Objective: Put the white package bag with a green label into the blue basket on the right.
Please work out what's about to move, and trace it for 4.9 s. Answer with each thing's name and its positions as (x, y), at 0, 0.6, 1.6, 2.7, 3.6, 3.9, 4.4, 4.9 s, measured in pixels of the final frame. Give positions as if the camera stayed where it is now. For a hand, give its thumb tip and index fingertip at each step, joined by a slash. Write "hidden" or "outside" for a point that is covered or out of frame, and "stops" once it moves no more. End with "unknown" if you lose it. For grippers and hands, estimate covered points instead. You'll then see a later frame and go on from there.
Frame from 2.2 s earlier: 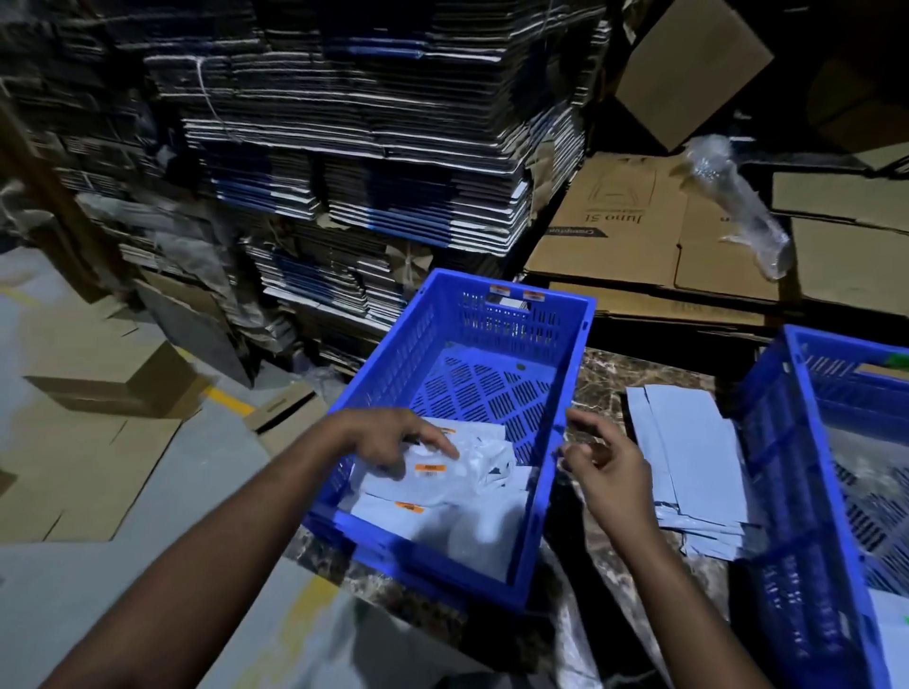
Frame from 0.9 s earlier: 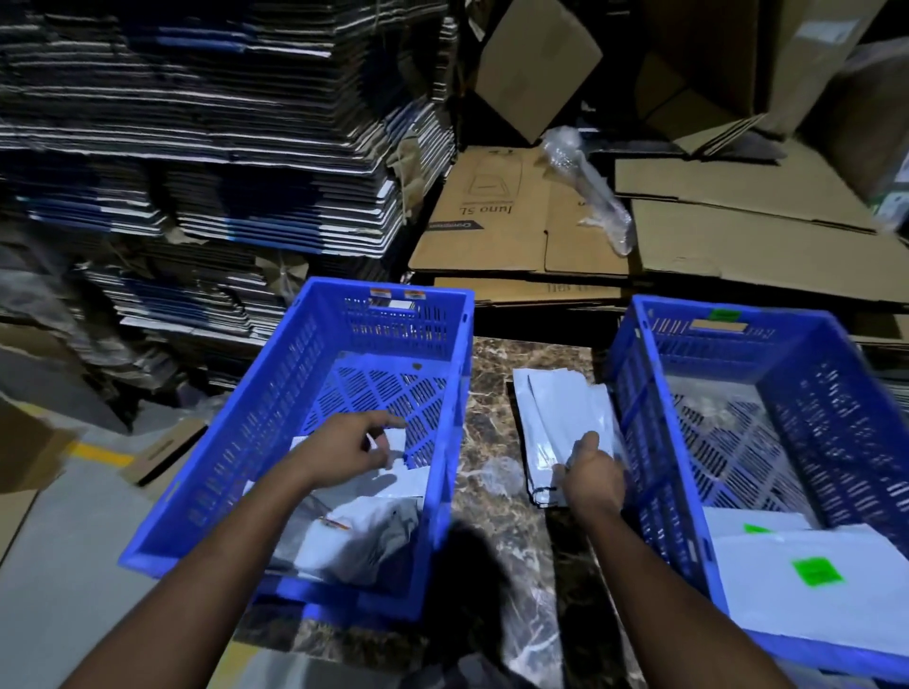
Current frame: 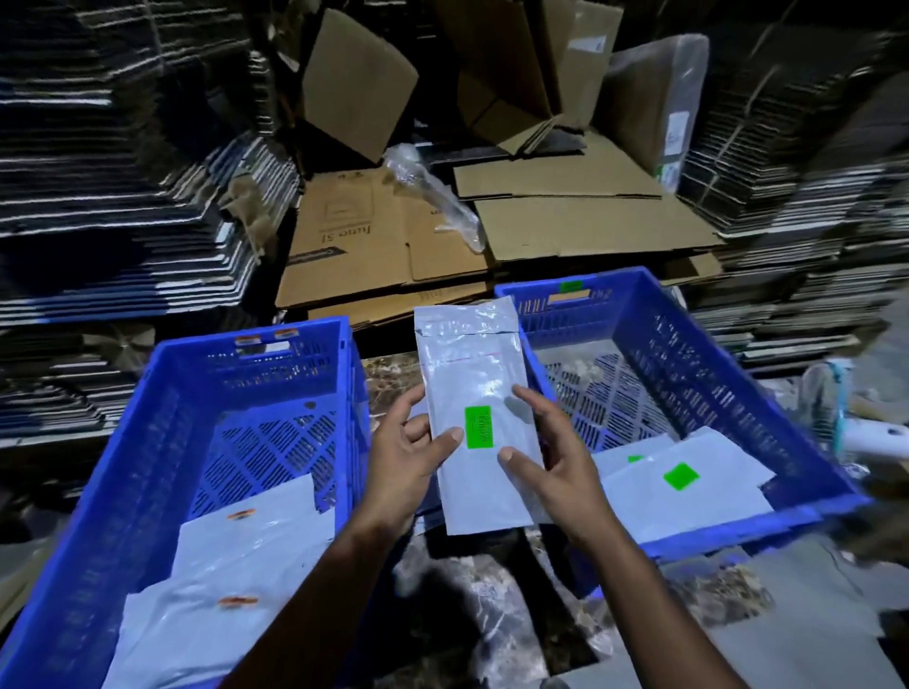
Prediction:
white package bag with green label: (477, 416) (677, 441) (681, 498) stops
white package bag with green label: (437, 447) (437, 447) (437, 447) (446, 448) (439, 455) (433, 434) (487, 415) (685, 456)
left hand: (459, 432)/(434, 389) (573, 439)/(570, 406) (403, 426)/(400, 401) (360, 465)/(365, 442) (396, 442)/(400, 435) (420, 455)/(382, 402) (469, 455)/(447, 406) (587, 459)/(574, 411)
right hand: (502, 448)/(509, 395) (713, 419)/(697, 427) (494, 427)/(482, 427) (479, 454)/(474, 460) (463, 417)/(446, 414) (473, 408)/(444, 398) (506, 420)/(495, 383) (706, 425)/(685, 416)

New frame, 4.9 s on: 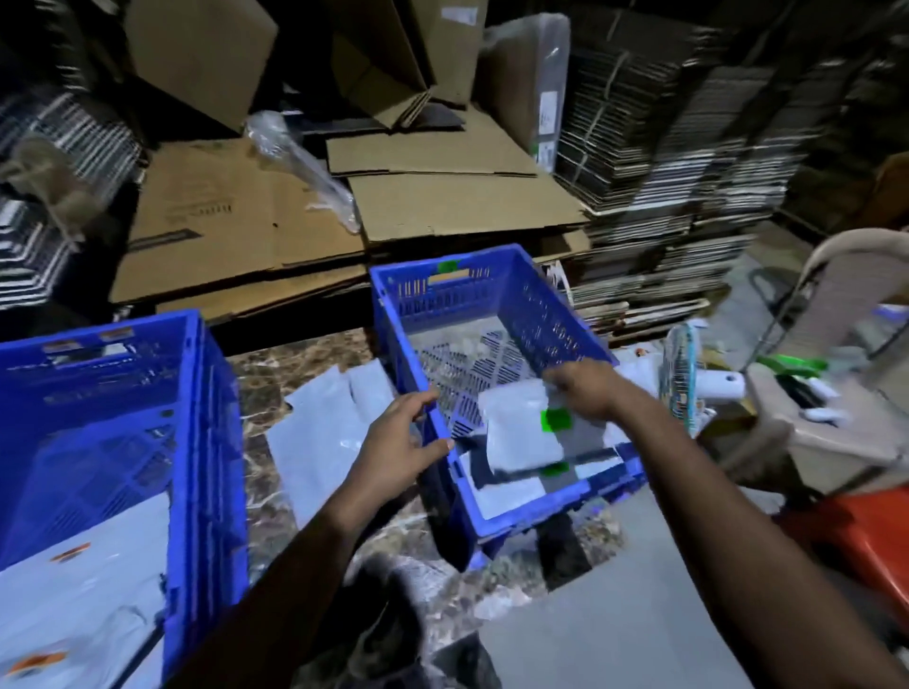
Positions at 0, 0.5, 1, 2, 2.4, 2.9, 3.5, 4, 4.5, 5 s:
white package bag with green label: (547, 425) (529, 472) (533, 465) (533, 465) (533, 465) (533, 465) (533, 465) hidden hidden hidden
white package bag with green label and black strip: (303, 462) (303, 462) (302, 467) (275, 390) (296, 476) (282, 456) (447, 399) (531, 464) (529, 462) (539, 460)
left hand: (451, 440)/(439, 393) (377, 460)/(377, 438) (339, 487)/(307, 485) (242, 465)/(216, 427) (241, 472)/(242, 450) (228, 465)/(212, 441) (373, 448)/(360, 423) (348, 473)/(335, 466) (335, 454)/(311, 482) (326, 444)/(319, 439)
right hand: (562, 394)/(547, 387) (542, 447)/(532, 449) (444, 399)/(437, 400) (322, 429)/(306, 398) (330, 415)/(310, 410) (337, 437)/(316, 406) (440, 379)/(410, 358) (534, 440)/(517, 438) (539, 427)/(521, 422) (418, 402)/(406, 395)

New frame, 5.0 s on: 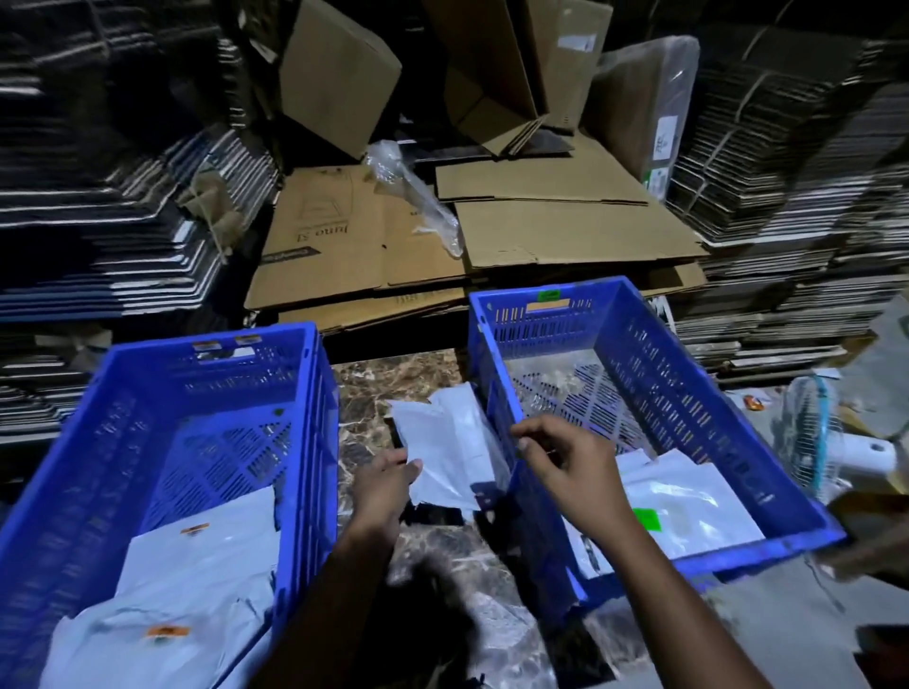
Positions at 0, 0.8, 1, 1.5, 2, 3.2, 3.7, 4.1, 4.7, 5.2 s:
white package bag with green label: (433, 455) (334, 482) (327, 485) (387, 444) (636, 466) (660, 526) stops
white package bag with green label: (473, 430) (473, 430) (473, 430) (473, 430) (473, 430) (473, 430) (441, 462) (383, 471) (373, 423) (385, 424)
left hand: (421, 467)/(415, 461) (325, 469)/(325, 430) (316, 463)/(324, 427) (385, 476)/(357, 421) (536, 457)/(526, 427) (464, 464)/(451, 475) (415, 466)/(402, 473) (359, 495)/(364, 467) (330, 468)/(351, 444) (371, 467)/(352, 412)
right hand: (524, 442)/(513, 434) (384, 447)/(377, 425) (395, 434)/(375, 427) (418, 442)/(426, 402) (670, 453)/(615, 421) (635, 473)/(616, 460) (501, 445)/(494, 432) (405, 454)/(403, 429) (417, 450)/(400, 453) (411, 455)/(413, 434)

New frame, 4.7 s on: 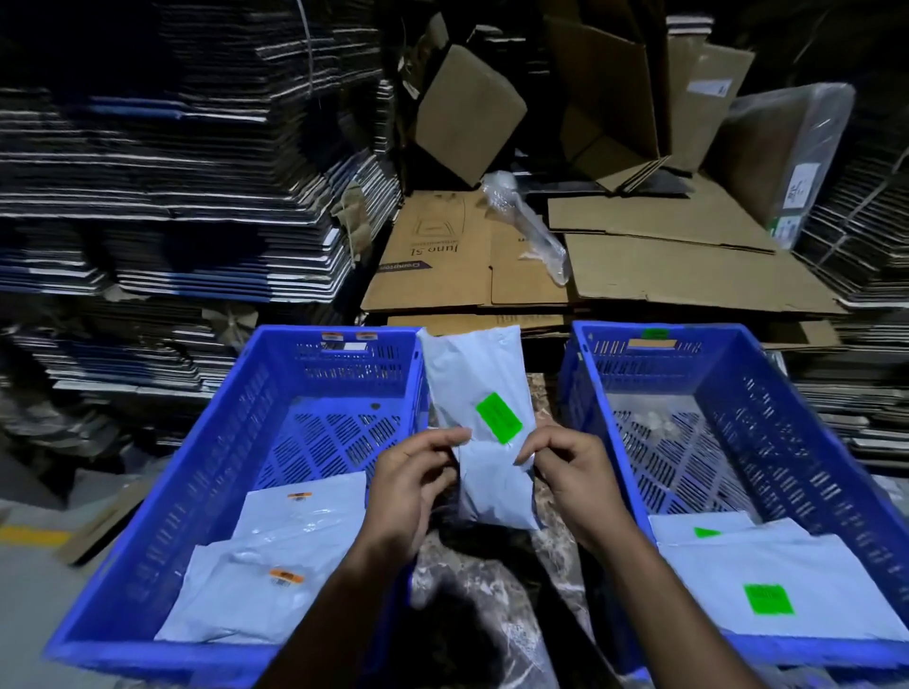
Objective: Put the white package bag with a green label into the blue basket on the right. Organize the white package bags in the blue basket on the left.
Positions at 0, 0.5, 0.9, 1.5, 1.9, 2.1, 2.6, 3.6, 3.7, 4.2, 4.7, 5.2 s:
white package bag with green label: (483, 426) (492, 430) (649, 437) (718, 579) (717, 576) (715, 592) (771, 584) stops
blue plastic basket with orange labels: (277, 493) (277, 493) (277, 493) (277, 493) (277, 493) (277, 493) (277, 493) (304, 486) (314, 486) (393, 496) (441, 496) (450, 495)
flat white bag with orange label: (301, 506) (301, 506) (301, 506) (301, 506) (301, 506) (301, 506) (301, 506) (301, 506) (301, 506) (301, 506) (301, 506) (411, 507)
left hand: (443, 459)/(467, 441) (481, 466)/(471, 411) (642, 475)/(642, 409) (644, 496)/(640, 443) (645, 498)/(640, 452) (646, 498)/(641, 453) (622, 501)/(627, 459) (224, 478)/(243, 447) (205, 489)/(230, 451) (258, 503)/(288, 459) (333, 492)/(350, 452) (393, 525)/(403, 504)
right hand: (524, 459)/(513, 457) (519, 462)/(523, 442) (663, 461)/(693, 434) (764, 553)/(727, 557) (771, 550)/(752, 545) (784, 594)/(761, 580) (701, 503)/(686, 482) (374, 497)/(392, 453) (383, 497)/(395, 450) (470, 523)/(467, 463) (493, 502)/(509, 457) (440, 519)/(452, 523)

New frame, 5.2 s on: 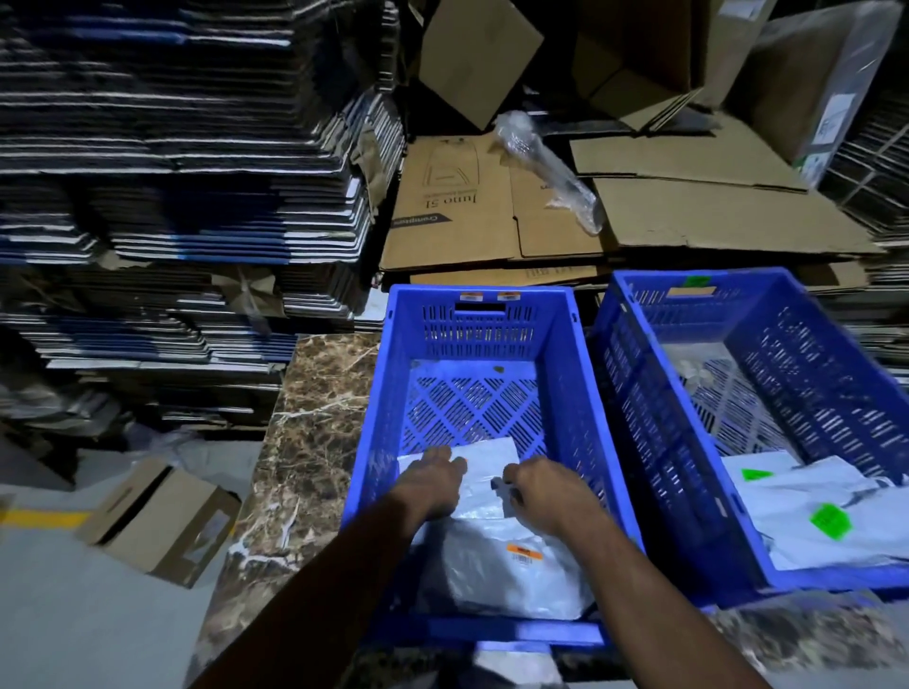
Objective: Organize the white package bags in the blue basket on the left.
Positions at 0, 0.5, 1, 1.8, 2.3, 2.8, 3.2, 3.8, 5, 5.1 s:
flat white bag with orange label: (469, 469) (471, 469) (472, 423) (482, 458) (479, 412) (432, 390) (424, 382) (421, 380) (419, 373) (419, 372)
left hand: (450, 487)/(455, 465) (451, 493)/(448, 449) (470, 442)/(468, 424) (464, 433)/(473, 428) (423, 407)/(415, 367) (366, 418)/(385, 351) (378, 414)/(381, 362) (384, 410)/(381, 375) (386, 418)/(388, 373) (387, 417)/(387, 370)
right hand: (508, 479)/(516, 482) (515, 473)/(523, 477) (490, 436)/(491, 424) (494, 451)/(492, 452) (498, 422)/(495, 400) (451, 406)/(448, 384) (435, 391)/(442, 367) (410, 409)/(415, 380) (415, 388)/(433, 360) (415, 391)/(432, 362)

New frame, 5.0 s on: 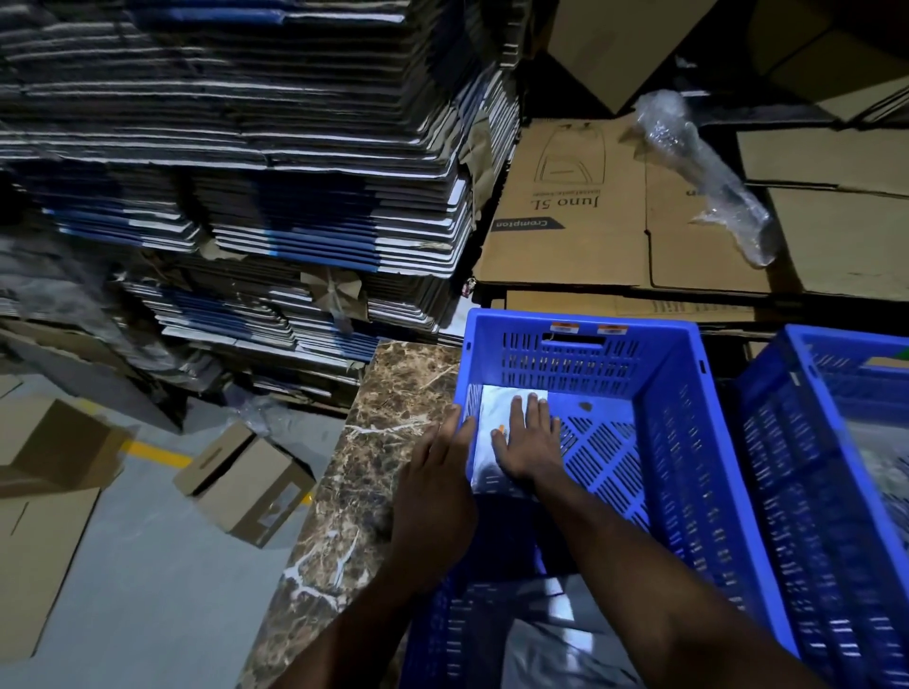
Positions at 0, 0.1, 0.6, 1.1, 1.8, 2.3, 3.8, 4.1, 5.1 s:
crumpled white bag with orange label: (568, 658) (568, 658) (568, 658) (568, 658) (568, 658) (568, 658) (562, 529) (587, 517) (592, 471)
flat white bag with orange label: (508, 438) (508, 437) (510, 445) (508, 450) (503, 470) (528, 558) stops
left hand: (462, 491)/(470, 428) (464, 489)/(470, 425) (464, 475)/(468, 417) (459, 481)/(465, 424) (454, 477)/(469, 418) (568, 620)/(552, 610) (567, 490)/(527, 493) (588, 559)/(585, 540) (511, 453)/(502, 408)
right hand: (497, 429)/(521, 396) (496, 431)/(519, 397) (477, 450)/(492, 413) (477, 449)/(490, 415) (499, 479)/(513, 426) (640, 574)/(622, 550) (595, 601)/(602, 620) (625, 587)/(631, 599) (610, 502)/(610, 511)

